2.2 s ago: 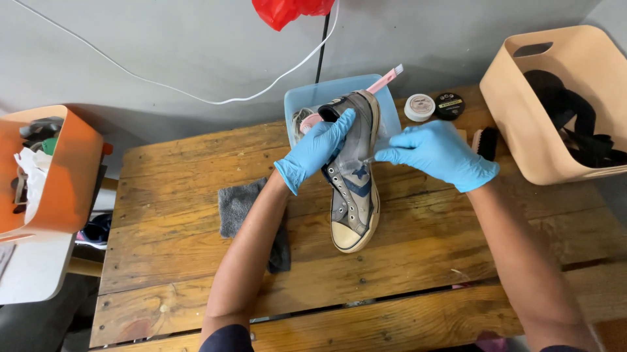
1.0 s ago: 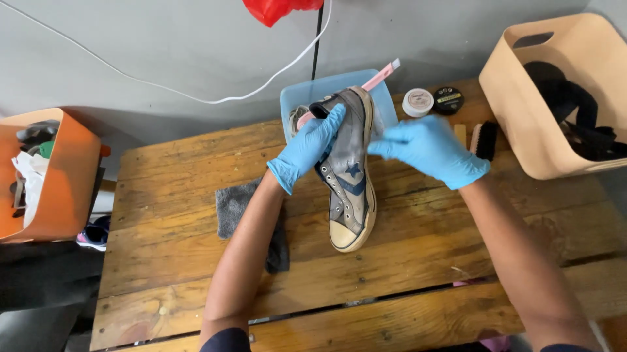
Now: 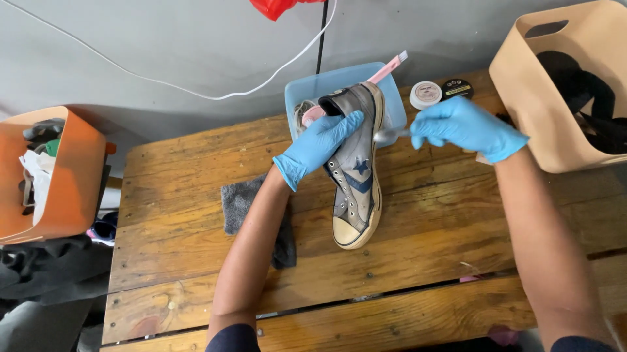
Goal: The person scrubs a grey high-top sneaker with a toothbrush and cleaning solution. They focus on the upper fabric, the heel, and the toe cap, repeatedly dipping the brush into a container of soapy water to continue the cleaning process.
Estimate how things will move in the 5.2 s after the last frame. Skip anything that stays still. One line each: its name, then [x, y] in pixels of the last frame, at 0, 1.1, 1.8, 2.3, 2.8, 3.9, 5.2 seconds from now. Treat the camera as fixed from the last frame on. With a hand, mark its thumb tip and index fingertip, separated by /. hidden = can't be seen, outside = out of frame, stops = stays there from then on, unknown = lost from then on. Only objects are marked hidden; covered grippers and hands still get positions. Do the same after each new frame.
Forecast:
grey sneaker with blue star: [356, 167] [343, 193] [323, 197] [359, 206] [367, 215] stops
clear toothbrush: [404, 133] [353, 113] [369, 98] [406, 120] [398, 179] [389, 199] [393, 219]
left hand: [366, 113]/[365, 135] [351, 180]/[340, 181] [321, 175]/[320, 164] [360, 175]/[370, 171] [368, 191]/[360, 193] [359, 206]/[366, 192] [358, 191]/[363, 195]
right hand: [408, 130]/[415, 144] [359, 111]/[355, 112] [388, 100]/[384, 98] [431, 133]/[418, 130] [416, 179]/[406, 176] [403, 199]/[396, 194] [400, 216]/[404, 220]

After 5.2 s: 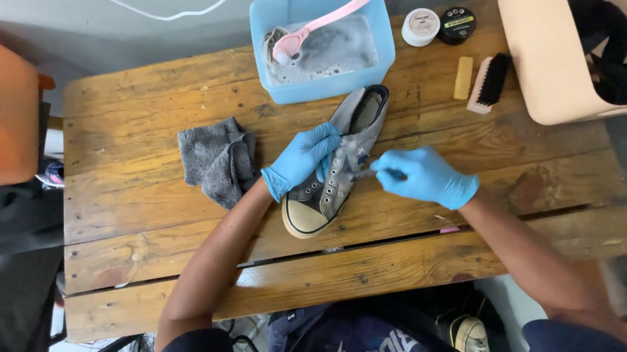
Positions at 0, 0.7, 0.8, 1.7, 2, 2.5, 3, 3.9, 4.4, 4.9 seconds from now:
clear toothbrush: [371, 172] [370, 159] [377, 150] [380, 151] [374, 169] [374, 163] [378, 158] stops
right hand: [380, 169]/[384, 173] [376, 162]/[381, 165] [387, 149]/[389, 153] [391, 151]/[396, 153] [384, 162]/[390, 167] [382, 161]/[388, 160] [384, 160]/[380, 146] unknown

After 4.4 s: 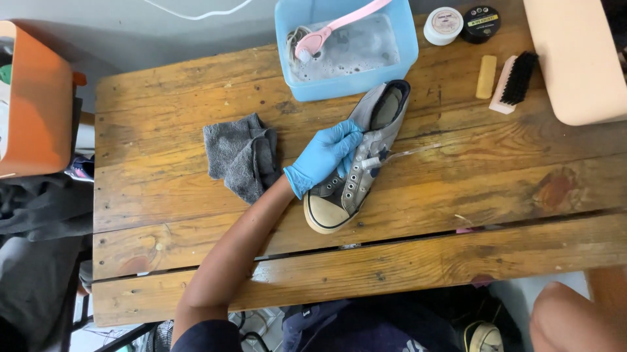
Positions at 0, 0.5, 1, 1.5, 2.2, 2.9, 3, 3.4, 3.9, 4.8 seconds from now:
clear toothbrush: [400, 154] [400, 154] [396, 153] [393, 160] [403, 132] [371, 42] [357, 32] [374, 21] [399, 134] [390, 155]

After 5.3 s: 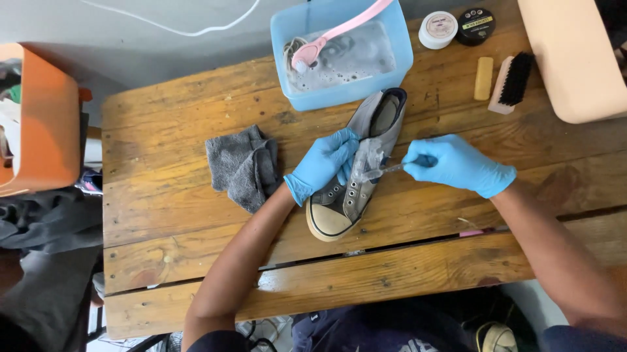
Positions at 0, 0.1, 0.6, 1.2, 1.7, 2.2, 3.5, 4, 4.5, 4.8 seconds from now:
clear toothbrush: [396, 168] [399, 147] [397, 147] [392, 166] [390, 172] [389, 172] [392, 162] [402, 149] [398, 144] [395, 161]
right hand: [410, 165]/[412, 155] [411, 155]/[413, 147] [404, 154]/[409, 151] [400, 160]/[406, 159] [400, 166]/[407, 162] [399, 164]/[406, 164] [400, 161]/[406, 157] [414, 151]/[418, 150] [411, 145]/[413, 142] [405, 159]/[407, 153]

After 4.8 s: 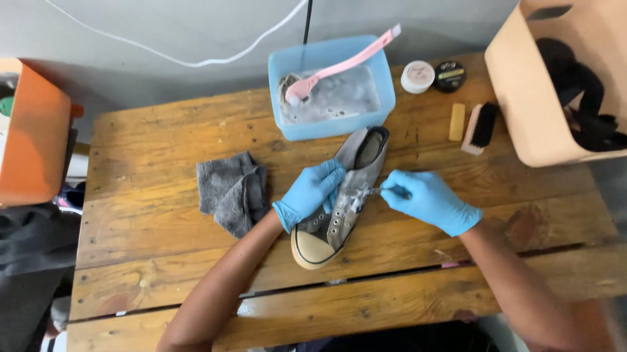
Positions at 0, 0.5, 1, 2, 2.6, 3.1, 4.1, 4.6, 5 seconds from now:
clear toothbrush: [377, 191] [375, 188] [375, 185] [375, 189] [381, 165] [379, 182] [383, 175] [363, 206] [377, 174]
right hand: [386, 189]/[388, 184] [388, 189]/[391, 183] [386, 187]/[388, 183] [379, 193]/[383, 191] [391, 166]/[394, 164] [385, 175]/[393, 173] [388, 180]/[396, 177] [373, 198]/[383, 196] [378, 177]/[387, 176]

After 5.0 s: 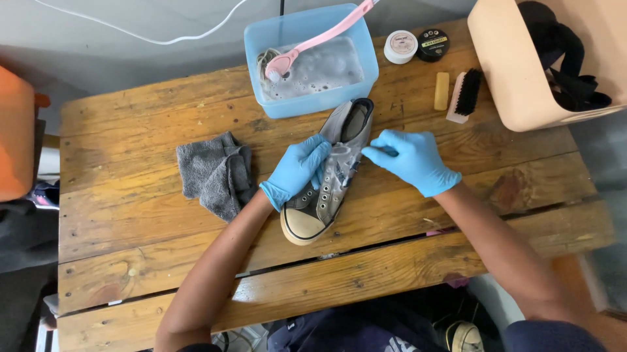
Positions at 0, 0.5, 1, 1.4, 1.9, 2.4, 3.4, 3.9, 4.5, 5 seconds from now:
clear toothbrush: [362, 153] [369, 86] [319, 47] [322, 71] [377, 105] [362, 155] [357, 172] [355, 174] [361, 164] [366, 160]
left hand: [327, 148]/[332, 148] [327, 158]/[334, 155] [322, 157]/[322, 161] [326, 153]/[324, 159] [327, 151]/[325, 156] [329, 151]/[328, 151] stops
right hand: [363, 155]/[373, 154] [387, 93]/[389, 89] [331, 45]/[335, 53] [337, 53]/[343, 64] [393, 107]/[393, 104] [371, 157]/[373, 149] [364, 165]/[368, 157] [364, 173]/[368, 166] [366, 169]/[370, 161] [375, 161]/[378, 153]

